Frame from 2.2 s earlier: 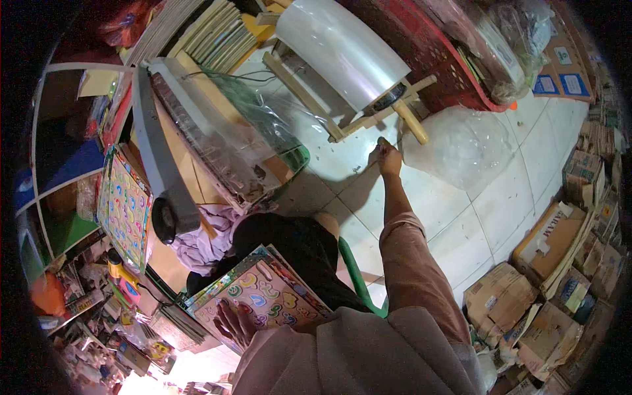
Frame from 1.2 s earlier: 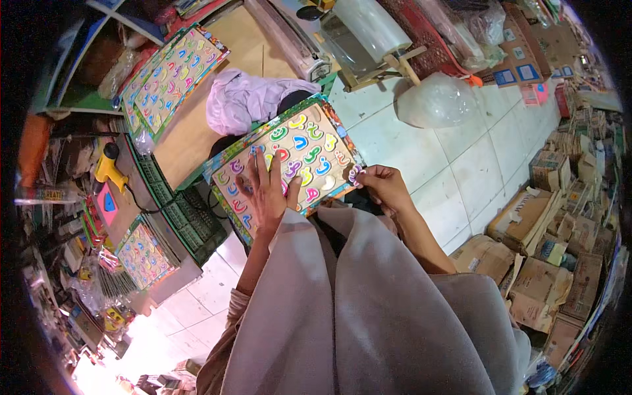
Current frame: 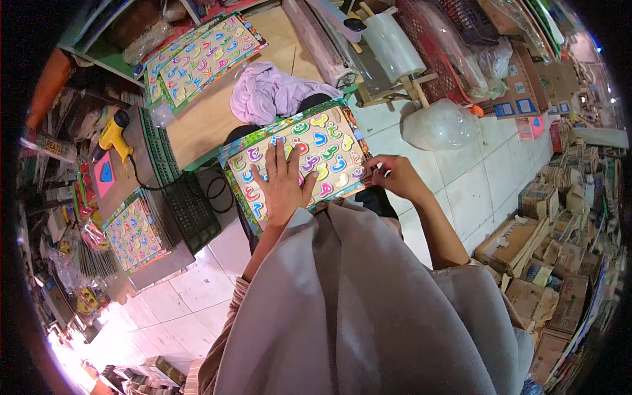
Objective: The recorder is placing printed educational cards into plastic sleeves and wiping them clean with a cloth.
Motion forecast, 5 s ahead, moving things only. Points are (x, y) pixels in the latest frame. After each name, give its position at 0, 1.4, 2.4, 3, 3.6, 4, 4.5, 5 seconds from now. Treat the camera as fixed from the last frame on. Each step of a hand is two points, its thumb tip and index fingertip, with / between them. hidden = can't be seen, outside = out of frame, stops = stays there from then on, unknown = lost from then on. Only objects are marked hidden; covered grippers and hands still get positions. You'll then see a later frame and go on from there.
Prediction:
clear plastic sleeve film: (321, 44) (321, 44) (321, 44) (321, 44) (321, 44) (308, 31) (308, 53) hidden
right hand: (374, 176)/(370, 170) (334, 110)/(335, 107) (349, 172)/(350, 170) (342, 165)/(345, 160) (334, 54)/(340, 51) (327, 48)/(327, 47) (355, 77)/(356, 72) (232, 61)/(233, 60)

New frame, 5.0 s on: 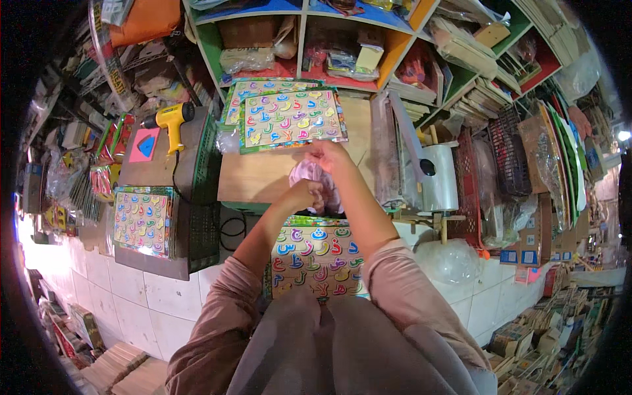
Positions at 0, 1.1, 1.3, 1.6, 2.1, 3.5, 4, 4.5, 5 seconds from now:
colorful Arabic alphabet puzzle board: (292, 118) (242, 190) (280, 239) (324, 276) (323, 273) (351, 215) (329, 147) (324, 147) (300, 143)
clear plastic sleeve film: hidden (362, 167) (355, 163) (333, 165) (339, 171) (343, 166) (337, 175) (324, 166) (318, 170)
left hand: (320, 198)/(327, 194) (264, 175)/(265, 166) (269, 166)/(270, 157) (278, 169)/(286, 166) (296, 203)/(307, 172) (281, 179)/(309, 153) (281, 207)/(294, 194) (277, 165)/(280, 160) (247, 163)/(251, 155)
right hand: (313, 136)/(314, 136) (283, 228)/(277, 220) (340, 269)/(333, 254) (383, 289)/(380, 274) (380, 286)/(376, 274) (394, 239)/(392, 232) (354, 179)/(353, 177) (342, 178)/(347, 170) (374, 213)/(370, 210)

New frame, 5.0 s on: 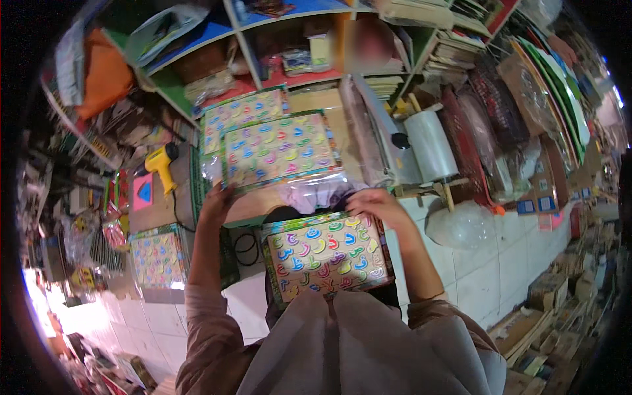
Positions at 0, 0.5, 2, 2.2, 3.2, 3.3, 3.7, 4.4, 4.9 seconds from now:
colorful Arabic alphabet puzzle board: (278, 150) (305, 133) (318, 126) (316, 125) (236, 121) stops
colorful Arabic alphabet puzzle board: (327, 257) (327, 257) (327, 257) (327, 257) (327, 257) (327, 257) (327, 257) (345, 237) (317, 228)
clear plastic sleeve film: (296, 173) (316, 151) (326, 145) (320, 146) (241, 157) stops
clear plastic sleeve film: hidden hidden hidden hidden (366, 140) (364, 141) (323, 158) (312, 161) (319, 144)
left hand: (232, 185)/(234, 176) (257, 167)/(259, 162) (274, 159)/(276, 153) (273, 156)/(275, 150) (294, 165)/(282, 147) (337, 175)/(327, 162) (314, 176)/(288, 153) (281, 162)/(282, 162) (288, 143)/(284, 155)
right hand: (361, 200)/(356, 198) (386, 140)/(380, 145) (373, 143)/(379, 141) (372, 144)/(377, 141) (380, 160)/(380, 159) (377, 167)/(376, 166) (379, 240)/(388, 224) (418, 242)/(414, 234) (386, 196)/(378, 189)

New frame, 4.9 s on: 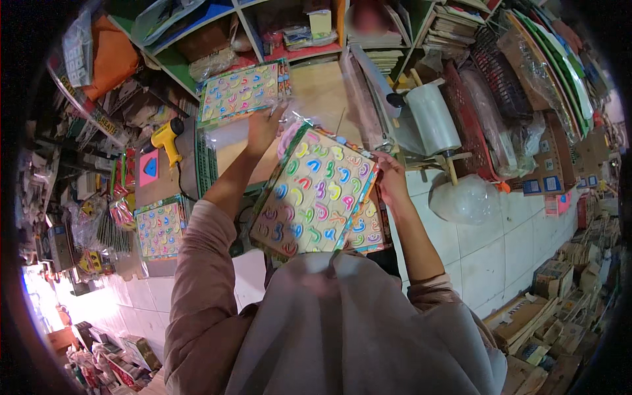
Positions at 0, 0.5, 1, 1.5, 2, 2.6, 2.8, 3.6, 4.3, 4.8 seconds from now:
colorful Arabic alphabet puzzle board: (316, 193) (329, 148) (295, 116) (280, 118) (283, 104) (307, 91) (305, 90) (313, 97) stops
clear plastic sleeve film: (316, 109) (302, 122) (299, 134) (286, 137) (303, 121) (320, 106) (319, 103) (324, 110) stops
left hand: (286, 107)/(283, 120) (258, 131)/(257, 134) (257, 153)/(259, 155) (233, 146)/(234, 137) (234, 123)/(233, 116) (261, 108)/(261, 102) (258, 107)/(257, 101) (269, 114)/(268, 108) (273, 125)/(277, 122) (275, 125)/(278, 121)
right hand: (383, 159)/(376, 153) (400, 145)/(395, 140) (362, 126)/(362, 122) (348, 138)/(349, 132) (396, 125)/(393, 126) (395, 126)/(395, 113) (390, 119)/(390, 111) (388, 92)/(385, 91) (375, 101)/(376, 93) (370, 118)/(374, 96)

